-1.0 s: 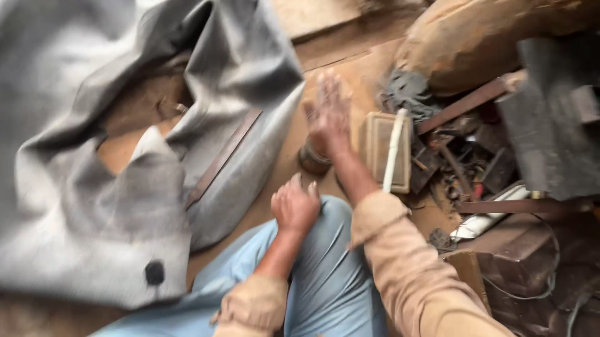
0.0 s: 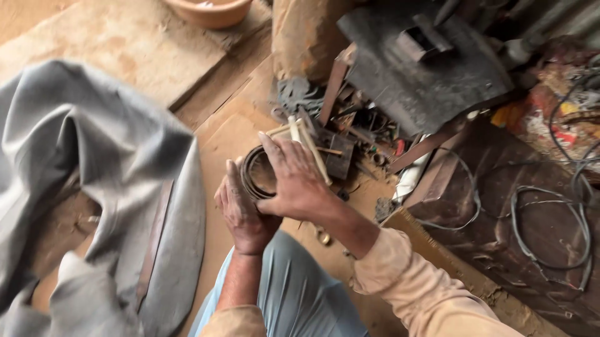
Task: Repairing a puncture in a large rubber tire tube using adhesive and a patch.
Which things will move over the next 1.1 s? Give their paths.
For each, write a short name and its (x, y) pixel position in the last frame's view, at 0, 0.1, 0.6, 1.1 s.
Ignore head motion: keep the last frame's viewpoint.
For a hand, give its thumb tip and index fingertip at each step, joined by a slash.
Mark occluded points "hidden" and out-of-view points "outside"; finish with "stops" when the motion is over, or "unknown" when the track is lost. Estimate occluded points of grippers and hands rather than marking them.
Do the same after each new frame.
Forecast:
round metal adhesive tin: (263, 175) (285, 165) (338, 43) hidden
left hand: (277, 189)/(226, 163) (295, 182)/(248, 146) (361, 75)/(312, 16) unknown
right hand: (259, 204)/(265, 131) (281, 196)/(289, 125) (356, 188)/(344, 181) (343, 188)/(334, 180)

